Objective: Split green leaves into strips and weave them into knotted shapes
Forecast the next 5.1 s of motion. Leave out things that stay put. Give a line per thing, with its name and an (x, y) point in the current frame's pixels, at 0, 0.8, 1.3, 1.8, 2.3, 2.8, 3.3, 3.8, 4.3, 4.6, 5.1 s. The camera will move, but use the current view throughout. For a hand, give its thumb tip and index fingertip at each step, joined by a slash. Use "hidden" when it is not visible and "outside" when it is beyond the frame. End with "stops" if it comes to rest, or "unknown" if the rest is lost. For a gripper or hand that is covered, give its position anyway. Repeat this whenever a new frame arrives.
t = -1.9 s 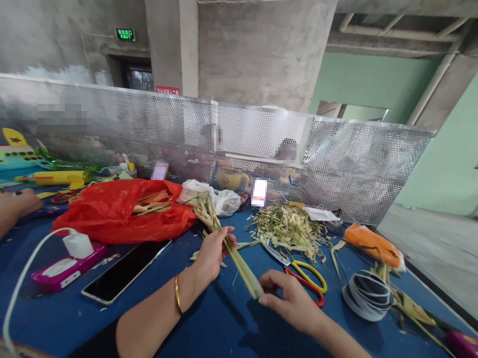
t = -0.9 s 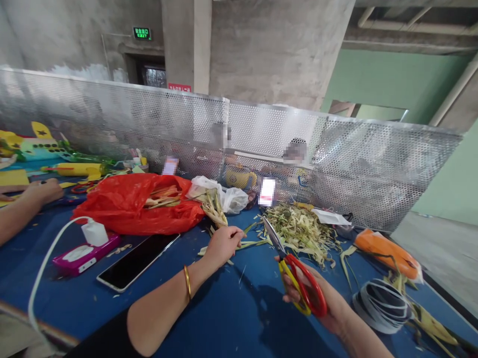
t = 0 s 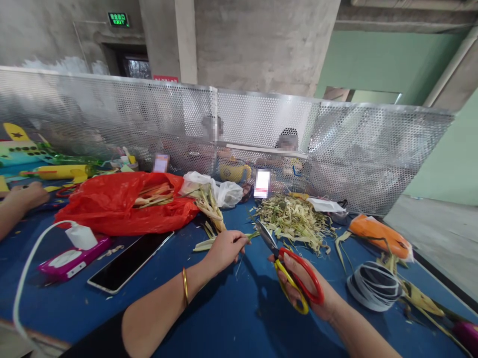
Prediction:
red and yellow scissors: (285, 266) (296, 254) (305, 262) (305, 262) (305, 262) (305, 262) (305, 262) (305, 262) (305, 262) (305, 262) (296, 257)
long tapered green leaf: (240, 240) (227, 275) (239, 293) (257, 267) (257, 298) (255, 301) (257, 307) (254, 302) (235, 293) (229, 289) (227, 280)
left hand: (248, 238)/(250, 246) (246, 231)/(246, 239) (251, 245)/(248, 252) (253, 230)/(255, 235) (266, 258)/(261, 256) (262, 256)/(254, 251) (260, 262)/(255, 251) (260, 249)/(250, 249) (260, 252)/(249, 254) (260, 247)/(251, 252) (255, 244)/(249, 247)
right hand: (283, 253)/(271, 260) (301, 261)/(298, 249) (244, 286)/(232, 284) (249, 247)/(261, 255) (256, 240)/(262, 248) (253, 244)/(259, 250) (253, 251)/(260, 251) (256, 247)/(263, 250) (256, 247)/(263, 251) (254, 249)/(262, 253) (306, 270)/(302, 259)

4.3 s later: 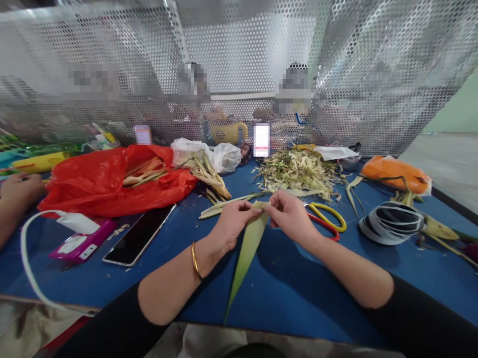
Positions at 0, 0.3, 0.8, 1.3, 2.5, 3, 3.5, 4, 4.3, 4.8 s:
red and yellow scissors: (321, 217) (321, 217) (307, 210) (303, 211) (303, 230) (304, 233) (309, 207) (313, 224) stops
long tapered green leaf: (247, 251) (241, 248) (237, 240) (236, 236) (236, 239) (235, 240) (245, 239) (274, 254) (277, 257) (274, 264)
left hand: (268, 211)/(257, 214) (267, 206)/(259, 212) (261, 204)/(256, 208) (259, 202)/(254, 206) (260, 203)/(258, 206) (260, 202)/(256, 206) (260, 206)/(256, 202) (273, 214)/(264, 211) (269, 216)/(264, 212) (271, 212)/(268, 218)
right hand: (263, 206)/(271, 210) (261, 209)/(271, 211) (318, 220)/(313, 210) (315, 226)/(304, 197) (291, 233)/(293, 238) (287, 240)/(300, 243) (309, 213)/(309, 203) (271, 207)/(271, 210) (260, 209)/(269, 213) (266, 213)/(273, 215)

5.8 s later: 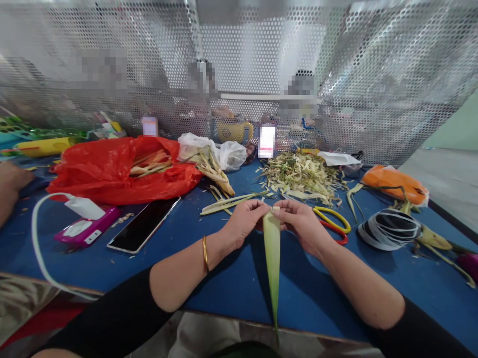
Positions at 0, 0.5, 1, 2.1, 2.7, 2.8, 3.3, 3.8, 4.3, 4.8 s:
long tapered green leaf: (273, 261) (274, 260) (274, 254) (275, 245) (272, 236) (274, 231) (327, 208) (298, 218) (277, 219) (281, 204)
narrow green leaf strip: hidden hidden hidden (261, 204) (258, 204) (263, 207) (257, 206) (275, 221) (260, 200) (275, 200)
left hand: (272, 208)/(270, 214) (273, 209)/(268, 214) (268, 204)/(265, 211) (266, 203)/(265, 211) (265, 204)/(264, 211) (269, 209)/(268, 214) (255, 196)/(256, 203) (274, 204)/(269, 210) (270, 196)/(271, 206) (249, 181)/(248, 188)
right hand: (270, 213)/(274, 213) (270, 212)/(280, 220) (267, 215)/(275, 221) (264, 220)/(273, 225) (265, 221)/(274, 227) (267, 219)/(276, 226) (306, 222)/(299, 226) (290, 202)/(293, 216) (270, 220)/(274, 231) (283, 209)/(281, 217)

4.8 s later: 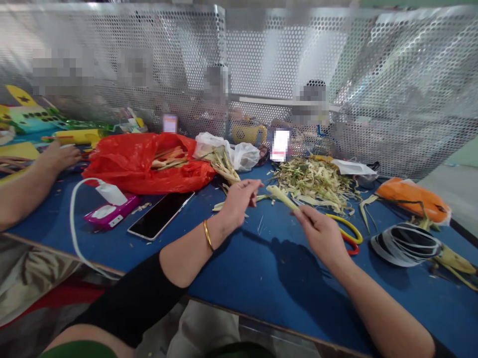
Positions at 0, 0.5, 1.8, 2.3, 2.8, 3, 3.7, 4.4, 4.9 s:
red and yellow scissors: (344, 230) (344, 230) (344, 230) (344, 230) (344, 230) (344, 230) (328, 221) (326, 204) (323, 202)
long tapered green leaf: (293, 207) (272, 244) (281, 237) stops
narrow green leaf strip: (288, 203) (271, 234) (289, 219) stops
pale green leaf strip: (220, 208) (258, 202) (290, 215) (295, 202) (306, 201) (285, 201) (244, 214) (242, 213) (269, 210)
pale green leaf strip: (258, 198) (258, 201) (263, 188) (254, 179) (265, 186) stops
left hand: (263, 182)/(261, 189) (246, 204)/(244, 204) (254, 187)/(254, 190) (258, 176)/(261, 187) (269, 194)/(272, 198) (265, 190)/(273, 191) (272, 193)/(272, 205) (272, 191)/(274, 199) (277, 209)/(273, 220)
right hand: (295, 213)/(292, 220) (280, 235)/(277, 234) (312, 199)/(313, 210) (322, 196)/(321, 205) (315, 204)/(309, 202) (301, 217)/(291, 213) (330, 231)/(325, 212) (325, 212)/(324, 197) (315, 209)/(314, 190)

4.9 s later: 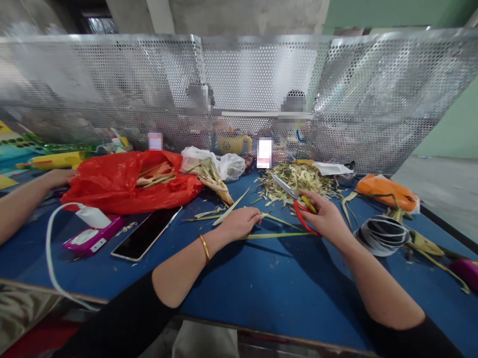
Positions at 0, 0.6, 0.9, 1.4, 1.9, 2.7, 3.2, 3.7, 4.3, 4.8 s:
red and yellow scissors: (300, 203) (295, 211) (296, 224) (290, 225) (290, 222) (320, 214) stops
pale green leaf strip: (254, 216) (251, 205) (249, 199) (252, 202) (251, 203) (272, 225) (267, 231) (273, 231) stops
pale green leaf strip: (233, 206) (233, 206) (233, 206) (233, 206) (233, 206) (233, 206) (242, 198) (263, 209) (267, 201) (261, 206)
left hand: (262, 215)/(260, 226) (258, 205)/(261, 212) (259, 198)/(261, 203) (257, 204)/(261, 207) (260, 201)/(262, 207) (255, 200)/(251, 205) (231, 209)/(229, 212) (255, 211)/(254, 215) (240, 186)/(244, 194) (255, 195)/(258, 197)
right hand: (298, 211)/(296, 192) (286, 218)/(288, 203) (283, 226)/(283, 215) (279, 230)/(275, 219) (279, 225)/(278, 222) (291, 210)/(280, 218) (282, 230)/(282, 231) (282, 217)/(277, 205) (291, 212)/(289, 221) (276, 222)/(277, 233)

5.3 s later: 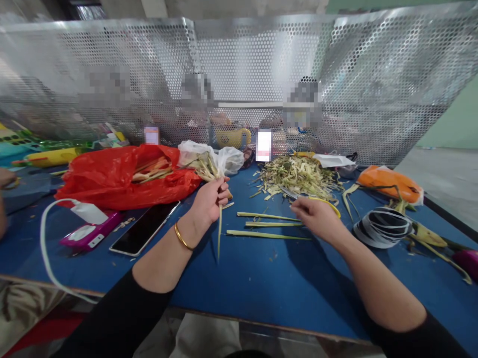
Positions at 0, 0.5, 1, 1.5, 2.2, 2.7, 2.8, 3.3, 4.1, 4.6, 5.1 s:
red and yellow scissors: (314, 204) (309, 205) (306, 204) (292, 213) (287, 219) (302, 206) (303, 205) (298, 212) stops
narrow green leaf strip: (267, 216) (267, 216) (267, 216) (267, 216) (267, 216) (267, 216) (267, 216) (267, 216) (267, 216) (264, 215) (262, 197)
pale green leaf strip: (273, 225) (273, 225) (273, 225) (273, 225) (273, 225) (273, 225) (273, 225) (239, 221) (228, 217) (219, 236) (221, 231)
pale green leaf strip: (220, 221) (216, 214) (209, 205) (234, 195) (240, 197) (221, 223) (220, 226) (224, 230) (240, 236) (231, 236) (237, 230)
left hand: (228, 178)/(229, 182) (236, 180)/(240, 188) (232, 177)/(235, 182) (250, 189)/(251, 193) (253, 194)/(255, 199) (239, 182)/(242, 189) (236, 182)/(239, 187) (232, 186)/(235, 187) (245, 193)/(250, 195) (240, 189)/(243, 194) (241, 190)/(248, 193)
right hand: (296, 212)/(295, 216) (322, 210)/(316, 194) (306, 211)/(309, 196) (282, 218)/(279, 204) (273, 225)/(271, 215) (302, 208)/(301, 201) (305, 208)/(304, 203) (265, 223)/(267, 227) (264, 242)/(263, 247) (277, 218)/(278, 220) (277, 211)/(280, 218)

